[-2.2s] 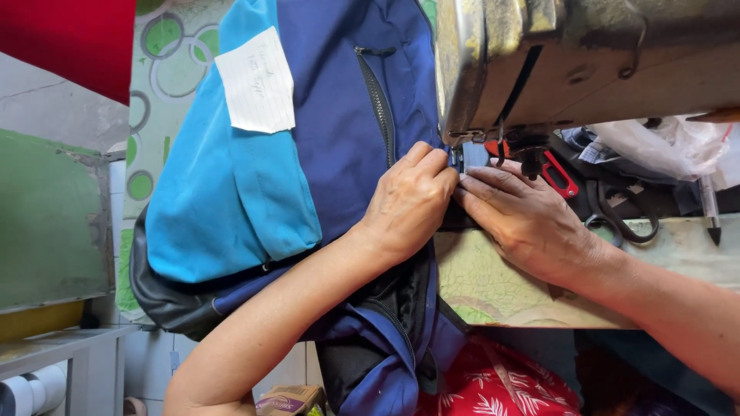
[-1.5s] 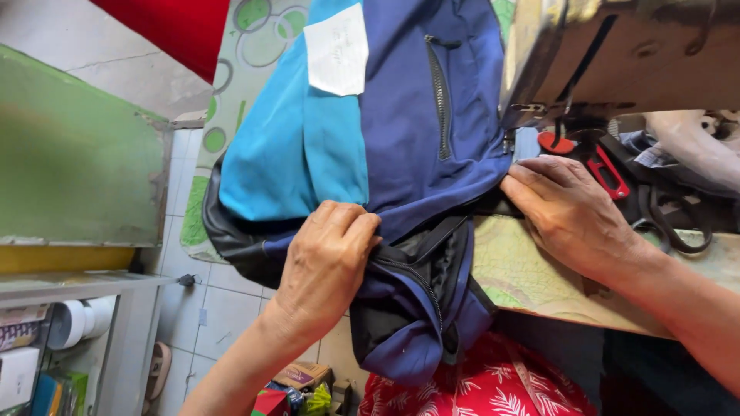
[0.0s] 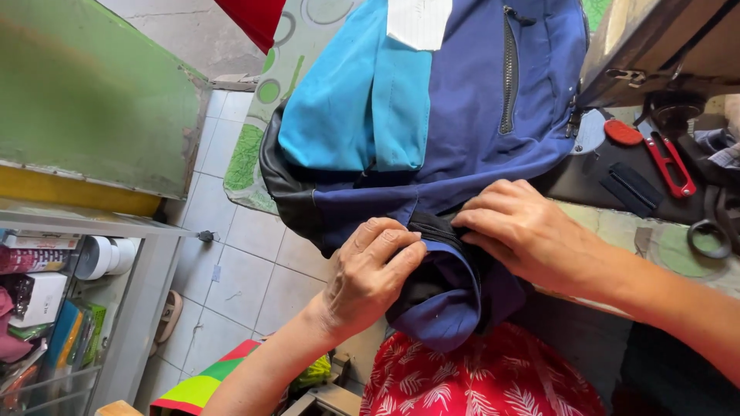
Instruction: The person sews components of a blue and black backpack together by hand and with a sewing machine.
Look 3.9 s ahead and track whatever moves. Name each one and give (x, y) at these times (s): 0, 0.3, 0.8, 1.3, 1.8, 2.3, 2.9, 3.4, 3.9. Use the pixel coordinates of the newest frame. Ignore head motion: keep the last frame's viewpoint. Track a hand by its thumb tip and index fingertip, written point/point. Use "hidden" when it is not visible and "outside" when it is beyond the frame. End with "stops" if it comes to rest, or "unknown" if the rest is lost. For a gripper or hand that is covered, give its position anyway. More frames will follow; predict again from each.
black zipper strip: (445, 226) (445, 224) (448, 184) (482, 253) (513, 259) (460, 240) (445, 238) (580, 219) (577, 240)
left hand: (411, 239)/(421, 246) (432, 243)/(440, 249) (437, 260)/(442, 258) (416, 214)/(423, 217) (442, 198)/(453, 207) (426, 230)/(438, 225) (423, 232)/(423, 207) (450, 244)/(460, 215) (443, 228)/(450, 219)
right hand: (463, 239)/(457, 225) (460, 237)/(447, 217) (459, 188)/(461, 189) (501, 251)/(488, 244) (522, 253)/(502, 243) (469, 241)/(455, 233) (450, 224)/(448, 221) (502, 262)/(488, 260) (533, 290)/(523, 282)

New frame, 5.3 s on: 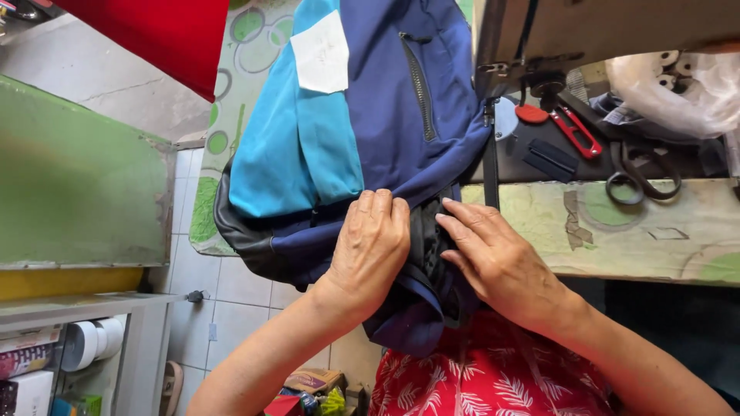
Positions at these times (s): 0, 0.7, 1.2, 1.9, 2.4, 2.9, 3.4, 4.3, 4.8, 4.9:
blue and black backpack: (364, 162) (371, 159) (372, 158) (368, 133) (360, 122) (357, 109) (358, 108) (362, 109) stops
black zipper strip: (491, 185) (491, 185) (491, 185) (491, 185) (492, 176) (490, 166) (493, 167) (505, 164) stops
left hand: (383, 214)/(395, 224) (458, 170)/(455, 179) (469, 197)/(473, 190) (456, 178)/(473, 156) (456, 156)/(470, 146) (454, 163)/(465, 138) (447, 146)/(469, 129) (453, 143)/(471, 142) (444, 151)/(480, 126) (444, 147)/(482, 123)
right hand: (444, 250)/(439, 216) (436, 258)/(421, 227) (418, 269)/(425, 256) (483, 249)/(455, 231) (509, 139)/(488, 139) (514, 133)/(504, 134) (492, 135)/(482, 125) (495, 124)/(481, 126) stops

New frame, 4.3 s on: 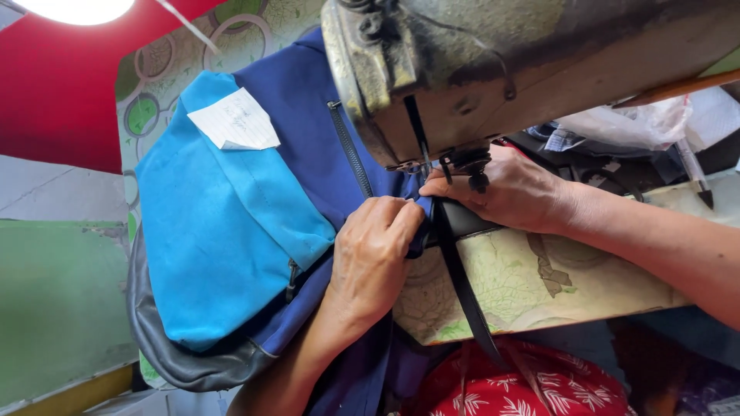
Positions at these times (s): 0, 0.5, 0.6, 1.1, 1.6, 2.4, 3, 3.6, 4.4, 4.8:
red thread snips: (506, 143) (506, 143) (506, 143) (506, 143) (506, 143) (506, 143) (506, 143) (506, 143) (507, 166) (497, 165)
left hand: (397, 221)/(416, 218) (390, 231)/(421, 203) (389, 227)/(421, 200) (405, 222)/(430, 202) (397, 228)/(421, 204) (419, 205)/(419, 196) (416, 206)/(417, 202) (419, 197)/(421, 212) (406, 217)/(418, 217) (403, 228)/(422, 210)
right hand: (438, 187)/(423, 192) (439, 187)/(427, 187) (438, 189)/(426, 187) (438, 194)/(436, 193) (437, 189)/(438, 187) (434, 192)/(436, 193) (469, 198)/(441, 197) (455, 202)/(441, 201) (540, 160)/(547, 175) (519, 155)/(526, 183)

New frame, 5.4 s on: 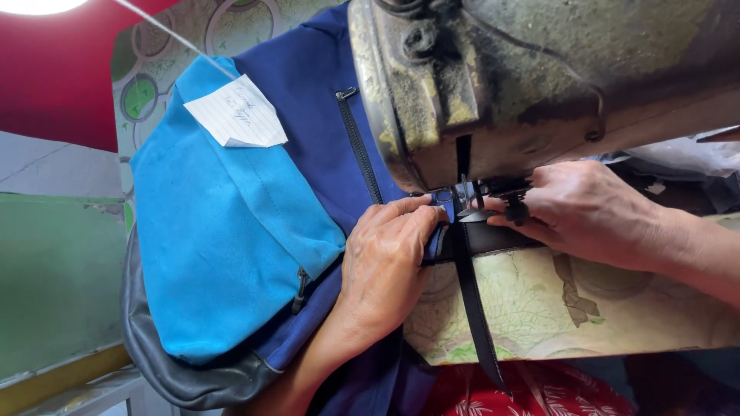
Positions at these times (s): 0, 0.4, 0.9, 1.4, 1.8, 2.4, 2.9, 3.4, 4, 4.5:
red thread snips: (495, 205) (484, 205) (596, 161) (582, 163) stops
left hand: (418, 243)/(442, 223) (421, 240)/(446, 218) (418, 242)/(443, 220) (429, 229)/(444, 226) (440, 217)/(441, 231) (444, 222)/(446, 228) (449, 224)/(452, 230) (446, 222)/(449, 227) (448, 210)/(450, 222) (432, 215)/(438, 228)
right hand: (498, 222)/(500, 209) (490, 214)/(478, 208) (500, 209)/(491, 204) (493, 225)/(465, 213) (495, 230)/(462, 216) (497, 234)/(464, 218) (508, 240)/(466, 219) (503, 241)/(464, 214) (504, 229)/(462, 205) (485, 226)/(463, 215)

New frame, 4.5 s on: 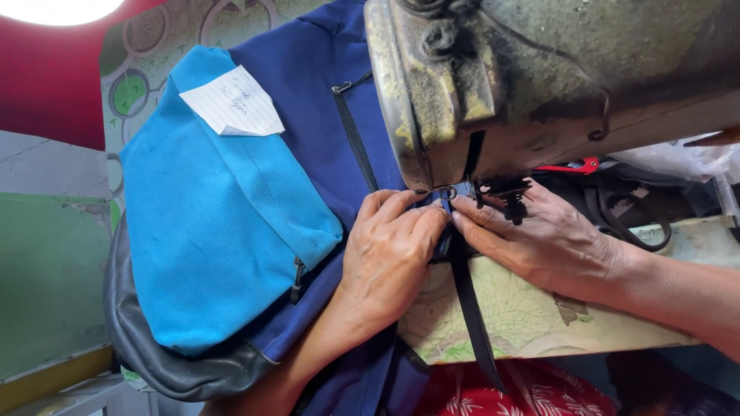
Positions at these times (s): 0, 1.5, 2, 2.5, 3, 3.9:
left hand: (429, 215)/(434, 229) (440, 218)/(435, 235) (439, 209)/(430, 235) (435, 212)/(429, 234) (441, 210)/(429, 237) (441, 207)/(432, 228)

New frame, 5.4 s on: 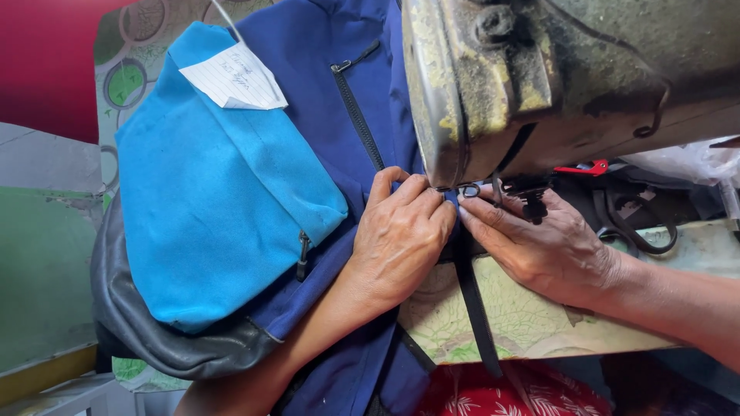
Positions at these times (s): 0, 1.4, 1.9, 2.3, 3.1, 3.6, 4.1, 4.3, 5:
blue and black backpack: (286, 185) (286, 183) (284, 182) (285, 182) (286, 182) (286, 179) (286, 205) (288, 212) (321, 251)
black zipper strip: (468, 281) (471, 279) (464, 280) (460, 279) (465, 280) (464, 276) (461, 279) (460, 280) (471, 324)
left hand: (448, 199)/(435, 226) (449, 204)/(435, 230) (449, 199)/(437, 224) (447, 198)/(438, 225) (450, 201)/(435, 229) (447, 194)/(435, 224) (374, 256)/(390, 271) (384, 272)/(396, 268) (454, 343)/(449, 331)
right hand: (499, 224)/(466, 211) (490, 229)/(463, 221) (490, 225)/(465, 212) (488, 229)/(466, 224) (495, 227)/(463, 213) (493, 219)/(464, 207) (488, 220)/(466, 208) (484, 222)/(462, 212) (480, 334)/(470, 312)

